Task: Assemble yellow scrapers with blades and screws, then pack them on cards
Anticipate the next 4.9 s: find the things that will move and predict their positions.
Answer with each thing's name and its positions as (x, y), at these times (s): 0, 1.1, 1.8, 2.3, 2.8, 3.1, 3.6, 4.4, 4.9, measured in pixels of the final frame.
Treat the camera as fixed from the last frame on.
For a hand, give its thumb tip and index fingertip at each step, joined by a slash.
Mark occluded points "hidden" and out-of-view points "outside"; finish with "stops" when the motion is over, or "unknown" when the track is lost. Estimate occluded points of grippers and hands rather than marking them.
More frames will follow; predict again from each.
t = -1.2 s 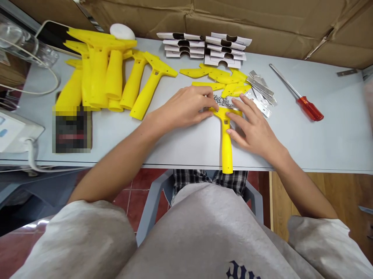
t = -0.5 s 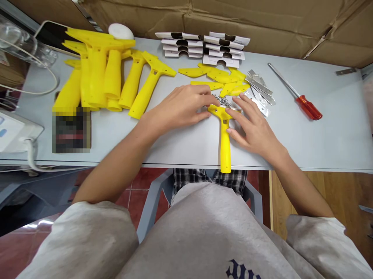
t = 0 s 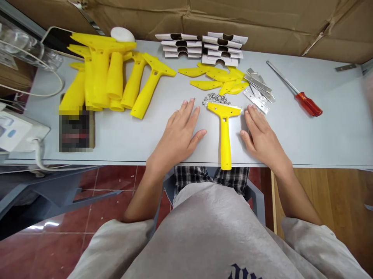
yellow scraper with blade: (225, 130) (223, 130) (218, 123) (215, 123) (204, 129) (197, 124) (197, 119) (198, 121) (200, 122)
left hand: (204, 132)/(201, 109) (226, 128)/(222, 109) (219, 127)/(218, 107) (213, 127)/(214, 107) (214, 133)/(211, 126) (209, 126)/(205, 120) (208, 118)/(203, 114) (209, 118)/(207, 112) (210, 121)/(208, 115)
right hand: (240, 133)/(241, 111) (235, 133)/(238, 113) (235, 133)/(238, 114) (241, 131)/(242, 112) (239, 112)/(233, 115) (241, 106)/(235, 110) (229, 90)/(228, 94) (222, 100)/(224, 105) (220, 101)/(221, 105)

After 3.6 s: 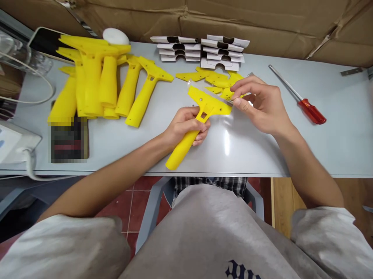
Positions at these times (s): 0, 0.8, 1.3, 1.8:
right hand: (230, 103)/(228, 102) (222, 112)/(223, 113) (220, 113)/(221, 113) (221, 113)/(223, 109)

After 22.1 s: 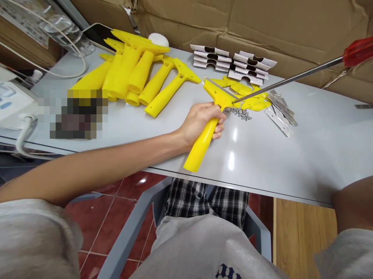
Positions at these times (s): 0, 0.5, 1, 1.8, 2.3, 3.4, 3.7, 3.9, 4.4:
yellow scraper with blade: (210, 125) (208, 123) (214, 123) (222, 131) (226, 145) (230, 138) (237, 148) (238, 147) (242, 141)
red-handled screwdriver: hidden hidden hidden (317, 121) (318, 122) (358, 131) stops
left hand: (226, 115)/(214, 111) (225, 115)/(213, 112) (227, 115)/(220, 114) (235, 124)/(237, 108) (246, 141)/(233, 134) (241, 133)/(246, 112) (240, 142)/(241, 129) (234, 129)/(235, 124) (222, 105)/(223, 102)

